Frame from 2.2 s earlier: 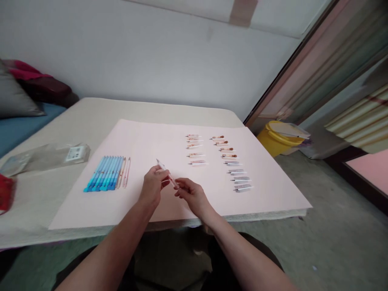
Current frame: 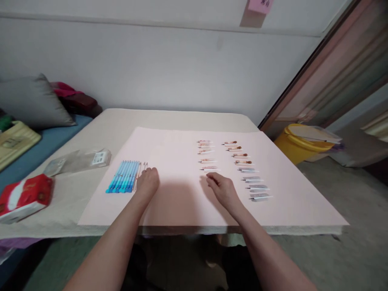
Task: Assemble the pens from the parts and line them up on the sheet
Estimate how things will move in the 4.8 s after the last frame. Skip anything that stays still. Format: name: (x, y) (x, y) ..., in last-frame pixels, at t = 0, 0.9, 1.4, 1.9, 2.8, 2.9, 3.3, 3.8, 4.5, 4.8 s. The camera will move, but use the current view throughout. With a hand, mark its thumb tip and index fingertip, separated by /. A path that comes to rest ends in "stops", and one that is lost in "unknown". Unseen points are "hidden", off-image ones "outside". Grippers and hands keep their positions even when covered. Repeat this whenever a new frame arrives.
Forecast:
pink pen barrel: (210, 167) (210, 167) (210, 167) (210, 167) (210, 167) (210, 167) (210, 167) (210, 167) (209, 167) (210, 178)
translucent pen grip section: (209, 171) (211, 171) (205, 176) (186, 178) (175, 176) (175, 175) (174, 173) (185, 177) (179, 174) (176, 173)
white pen refill: (211, 169) (211, 169) (211, 169) (212, 169) (198, 175) (194, 180) (193, 180) (193, 182) (189, 177) (185, 177)
left hand: (152, 176)/(155, 176) (190, 184)/(192, 183) (203, 190)/(201, 189) (190, 180)/(190, 181) (179, 176)/(179, 177) (177, 175)/(177, 175) (176, 173)/(177, 174) (192, 178)/(190, 181) (185, 175)/(184, 176) (182, 175)/(181, 175)
right hand: (209, 179)/(206, 178) (221, 176)/(214, 170) (212, 181)/(210, 182) (217, 173)/(215, 174) (207, 181)/(206, 181) (203, 183)/(202, 184) (203, 185)/(202, 185) (201, 187)/(199, 187) (214, 175)/(211, 167) (214, 176)/(212, 171)

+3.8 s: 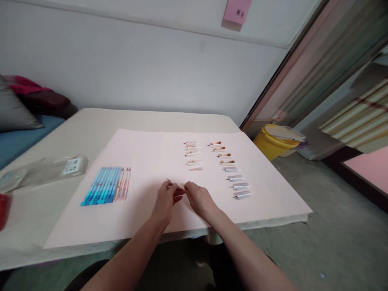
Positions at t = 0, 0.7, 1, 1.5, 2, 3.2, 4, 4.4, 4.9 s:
pink pen barrel: (196, 169) (194, 169) (196, 180) (189, 182) (183, 187) (177, 187) stops
translucent pen grip section: (170, 182) (164, 179) (161, 179) (160, 180) (163, 179) stops
white pen refill: (178, 187) (174, 182) (170, 182) (168, 181) (172, 182) hidden hidden hidden hidden
left hand: (177, 183)/(176, 186) (170, 180)/(169, 181) (167, 180)/(167, 180) (166, 180)/(165, 181) (170, 179)/(168, 181) (170, 175)/(168, 179) (167, 175)/(165, 172) (167, 174)/(163, 171) (168, 176)/(162, 170)
right hand: (187, 190)/(185, 191) (200, 177)/(197, 169) (200, 177)/(198, 173) (192, 183)/(193, 185) (187, 190)/(185, 187) (184, 191)/(180, 192) (181, 192)/(179, 195) stops

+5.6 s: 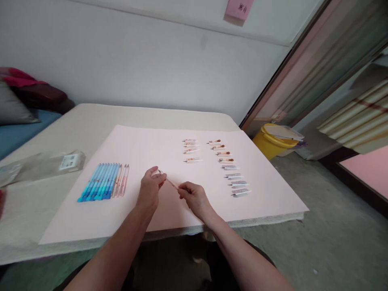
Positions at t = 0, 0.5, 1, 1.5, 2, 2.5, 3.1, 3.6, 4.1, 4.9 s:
pink pen barrel: (173, 185) (175, 185) (174, 185) (174, 185) (166, 189) (136, 186) (161, 190) (167, 195) (151, 188) (127, 186)
translucent pen grip section: (162, 174) (164, 173) (164, 173) (165, 173) (158, 171) (135, 170) (158, 172) (165, 172) (151, 169) (130, 170)
left hand: (166, 173)/(159, 166) (167, 173)/(160, 164) (167, 173)/(161, 166) (168, 172)/(163, 168) (164, 175)/(161, 171) (136, 176)/(133, 168) (161, 175)/(158, 168) (167, 179)/(165, 169) (151, 176)/(150, 167) (164, 185)/(160, 171)
right hand: (180, 190)/(178, 193) (180, 188)/(179, 192) (179, 189)/(179, 192) (179, 188)/(179, 191) (180, 188)/(176, 189) (181, 189)/(178, 188) (169, 204)/(166, 187) (169, 204)/(165, 193) (171, 203)/(166, 191) (172, 201)/(168, 196)

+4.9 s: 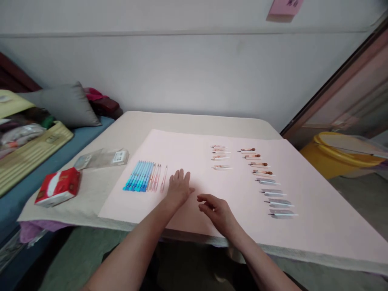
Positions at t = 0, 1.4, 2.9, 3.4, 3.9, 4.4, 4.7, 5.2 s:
translucent pen grip section: (219, 170) (219, 170) (216, 173) (202, 184) (197, 183) (179, 174) (180, 171) (183, 171)
white pen refill: (222, 168) (222, 168) (218, 172) (203, 182) (202, 184) (197, 179) (194, 184) (197, 184)
left hand: (192, 188)/(189, 173) (186, 183)/(181, 171) (204, 184)/(201, 177) (206, 186)/(206, 185) (197, 181)/(197, 182) (181, 172)/(181, 173) (182, 171)/(182, 171) (187, 170)/(187, 173)
right hand: (201, 205)/(197, 199) (205, 200)/(201, 195) (223, 177)/(221, 175) (207, 185)/(207, 187) (207, 184)/(204, 186) (203, 187)/(202, 188) stops

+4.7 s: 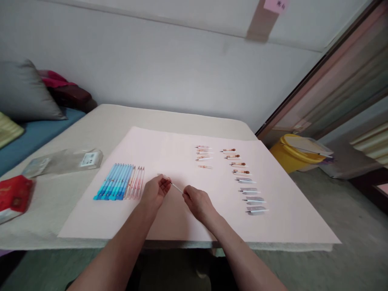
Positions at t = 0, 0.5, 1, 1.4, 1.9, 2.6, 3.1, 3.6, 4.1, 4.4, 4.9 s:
peach patterned pen barrel: (205, 167) (205, 167) (205, 167) (205, 167) (205, 167) (197, 171) (188, 182) (182, 186) (181, 185) stops
translucent pen grip section: (162, 175) (166, 175) (173, 179) (170, 178) (169, 178) (168, 178) (159, 174) (164, 175) stops
white pen refill: (178, 188) (181, 188) (181, 187) (179, 184) (179, 185) (177, 183) (169, 178) (173, 180) hidden hidden hidden
left hand: (164, 175)/(165, 176) (170, 175)/(170, 177) (179, 179)/(178, 182) (174, 178)/(173, 180) (173, 178)/(172, 180) (171, 177)/(172, 180) (162, 174)/(160, 175) (168, 174)/(168, 177) (173, 176)/(173, 178) (173, 175)/(173, 177) (171, 174)/(168, 176)
right hand: (185, 194)/(184, 196) (187, 193)/(186, 195) (189, 192)/(185, 192) (194, 181)/(193, 181) (209, 177)/(210, 166) (197, 180)/(195, 179) (194, 185)/(189, 186) (188, 190)/(181, 188) (187, 188)/(184, 187) (186, 189)/(185, 187) (184, 191)/(183, 188)

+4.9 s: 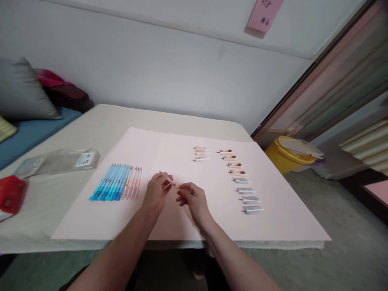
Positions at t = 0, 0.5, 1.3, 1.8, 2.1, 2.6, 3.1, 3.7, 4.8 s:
left hand: (168, 174)/(166, 176) (167, 173)/(164, 173) (166, 174)/(160, 170) (166, 174)/(161, 169) (167, 174)/(162, 170) (170, 176)/(165, 173) (171, 176)/(165, 173) (171, 177)/(164, 171) (171, 177)/(170, 172)
right hand: (181, 190)/(180, 188) (181, 190)/(180, 188) (180, 190)/(179, 189) (181, 190)/(180, 189) (182, 190)/(180, 188) (182, 189)/(181, 188) (182, 189)/(181, 187) (182, 189)/(182, 187) (176, 195)/(172, 186)

